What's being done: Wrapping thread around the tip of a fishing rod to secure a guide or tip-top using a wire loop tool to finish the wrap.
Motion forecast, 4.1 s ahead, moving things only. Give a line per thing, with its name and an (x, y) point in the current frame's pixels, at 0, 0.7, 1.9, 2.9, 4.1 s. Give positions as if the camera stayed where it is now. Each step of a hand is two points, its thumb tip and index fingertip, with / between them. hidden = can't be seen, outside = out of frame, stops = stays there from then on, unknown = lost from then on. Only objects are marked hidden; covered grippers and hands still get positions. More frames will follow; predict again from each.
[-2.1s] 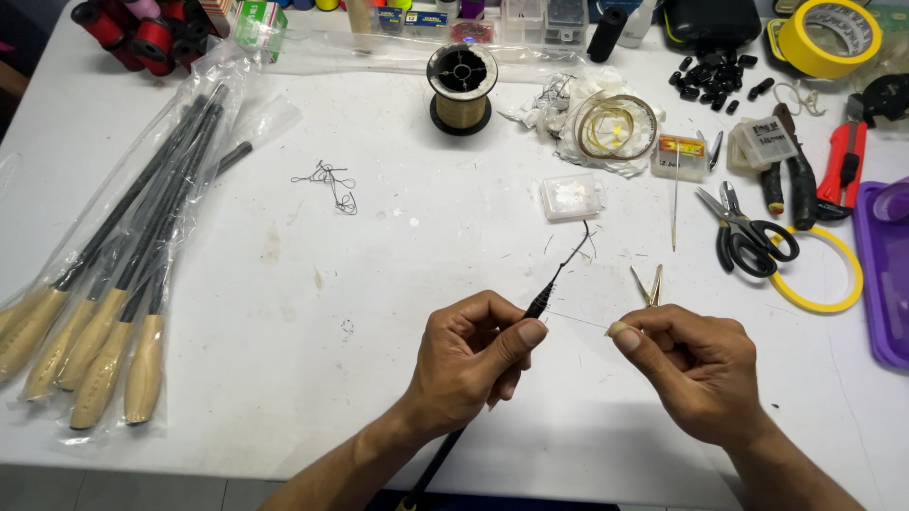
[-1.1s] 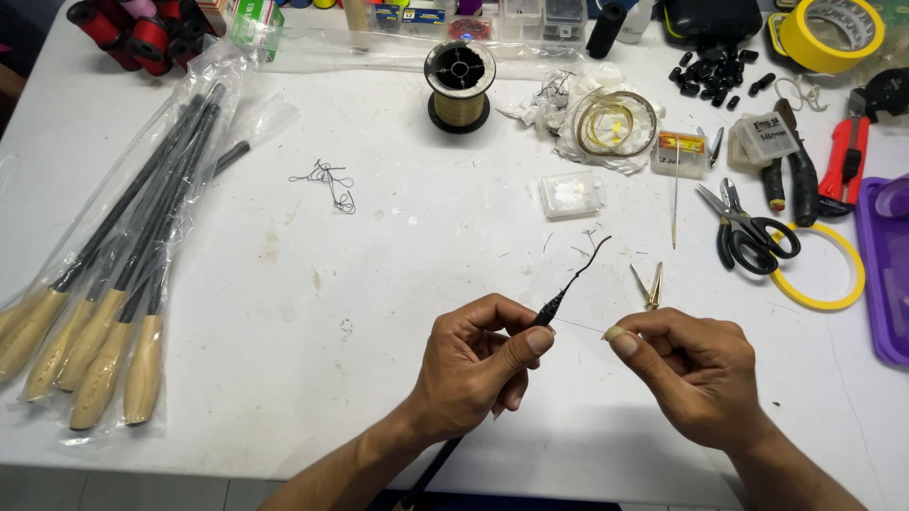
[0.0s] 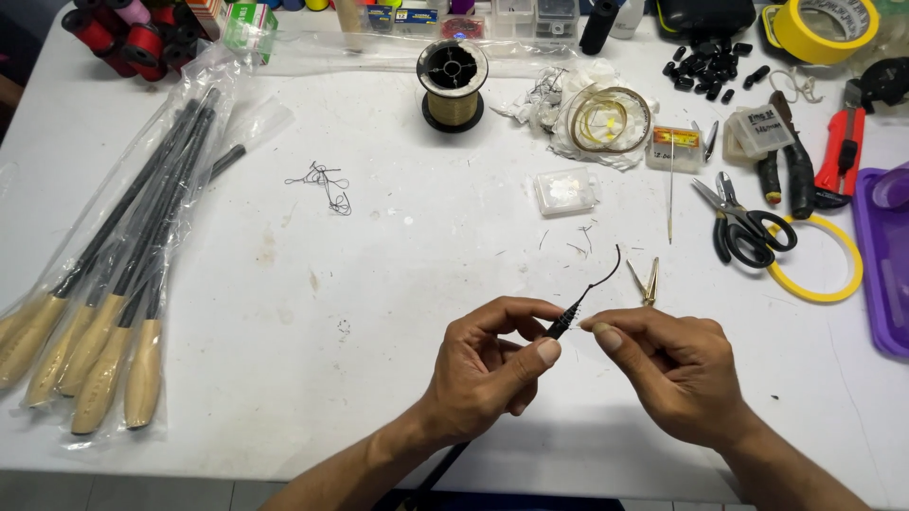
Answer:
black fishing rod with wooden handle: (558, 326) (567, 344) (547, 325) (547, 322) (542, 317)
thin wrapping thread: (575, 326) (592, 343) (577, 333) (575, 335) (565, 337)
left hand: (553, 346)/(565, 319) (571, 360)/(577, 330) (552, 346)/(536, 347) (537, 333)/(551, 352) (532, 324)/(541, 357)
right hand: (607, 335)/(587, 330) (620, 348)/(603, 351) (608, 343)/(604, 340) (604, 347)/(602, 342) (599, 350)/(595, 345)

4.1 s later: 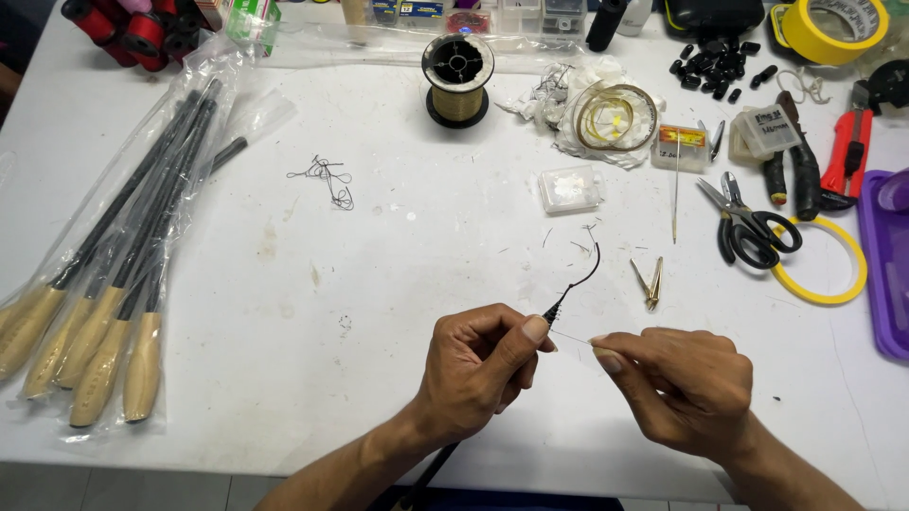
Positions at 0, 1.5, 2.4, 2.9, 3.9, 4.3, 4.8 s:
left hand: (539, 322)/(547, 356) (549, 345)/(545, 352) (538, 332)/(546, 343) (543, 342)/(528, 344) (541, 337)/(531, 306) (539, 328)/(536, 302) (536, 328)/(536, 305)
right hand: (605, 350)/(602, 344) (609, 355)/(610, 344) (611, 348)/(614, 340) (614, 347)/(614, 342) (614, 346)/(613, 341) (622, 373)/(627, 357) (637, 364)/(637, 351)

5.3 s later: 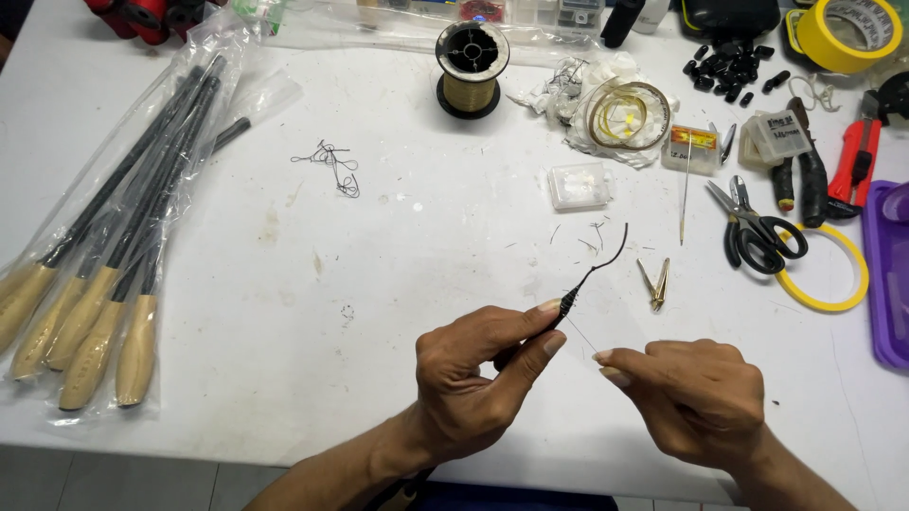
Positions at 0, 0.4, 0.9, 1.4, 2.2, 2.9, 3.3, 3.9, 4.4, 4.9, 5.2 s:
black fishing rod with wooden handle: (558, 312) (557, 317) (555, 316) (548, 315) (560, 315) (557, 312) (545, 310) (548, 307) (540, 303) (536, 303) (544, 307)
left hand: (555, 339)/(553, 312) (554, 341)/(558, 307) (553, 335)/(555, 300) (562, 340)/(538, 322) (549, 334)/(552, 328) (544, 328)/(552, 323) (552, 334)/(544, 314) (540, 326)/(544, 318) (545, 327)/(536, 309) (547, 326)/(527, 310) (544, 332)/(535, 319)
right hand: (612, 366)/(602, 359) (636, 369)/(619, 344) (622, 349)/(626, 339) (628, 349)/(630, 341) (631, 347)/(638, 337) (628, 343)/(632, 334) (631, 344)/(637, 333) (631, 339)/(638, 333) (641, 350)/(650, 339) (654, 348)/(661, 342) (640, 336)/(648, 333)

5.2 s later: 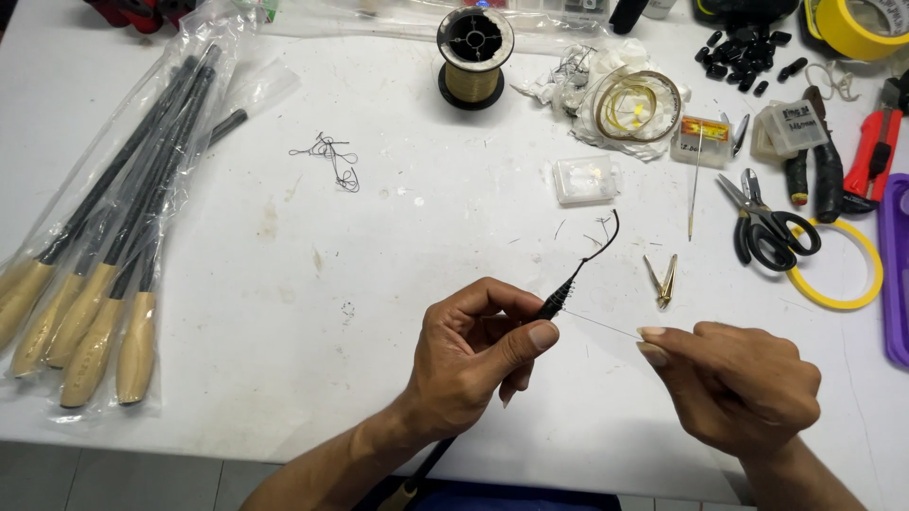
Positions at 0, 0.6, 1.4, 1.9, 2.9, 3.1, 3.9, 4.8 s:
left hand: (550, 334)/(540, 320) (536, 320)/(564, 320) (551, 337)/(530, 318) (543, 330)/(534, 321) (532, 319)/(557, 318) (534, 318)/(545, 311) (528, 316)/(558, 311) (521, 312)/(540, 322)

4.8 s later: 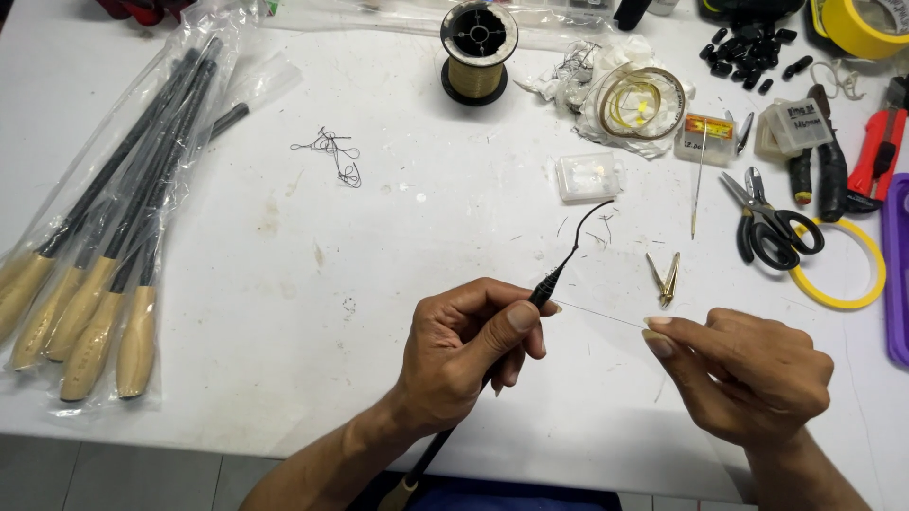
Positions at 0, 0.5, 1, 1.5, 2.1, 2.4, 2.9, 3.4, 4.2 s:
left hand: (525, 309)/(543, 319) (530, 312)/(547, 328) (534, 319)/(536, 321) (532, 312)/(540, 330) (521, 303)/(558, 316) (544, 327)/(524, 326) (546, 329)/(523, 322) (552, 335)/(521, 321) (533, 311)/(558, 314)

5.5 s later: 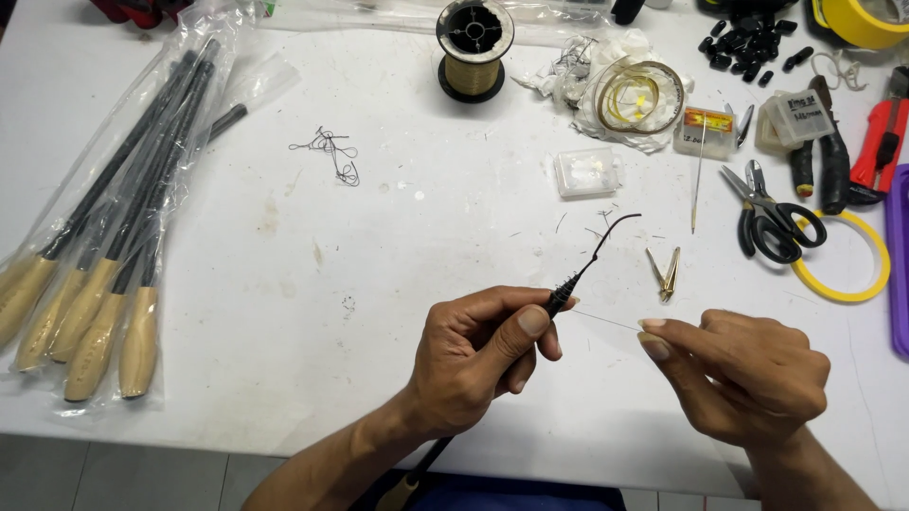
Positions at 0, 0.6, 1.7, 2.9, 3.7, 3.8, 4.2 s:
black fishing rod with wooden handle: (555, 301) (543, 316) (540, 318) (559, 314) (552, 330) (549, 328) (532, 308)
thin wrapping thread: (606, 321) (595, 329) (589, 325) (596, 328) (591, 340) (589, 338) (605, 322)
left hand: (537, 316)/(565, 302) (563, 338)/(557, 326) (567, 340)/(524, 341) (574, 341)/(552, 320) (581, 343)/(579, 344) (578, 339)/(575, 345) (562, 319)/(556, 331)
right hand: (650, 327)/(662, 324) (633, 331)/(641, 328) (631, 335)/(640, 327) (628, 343)/(638, 338) (606, 345)/(614, 340) (604, 345)/(611, 340) (655, 297)/(643, 254)

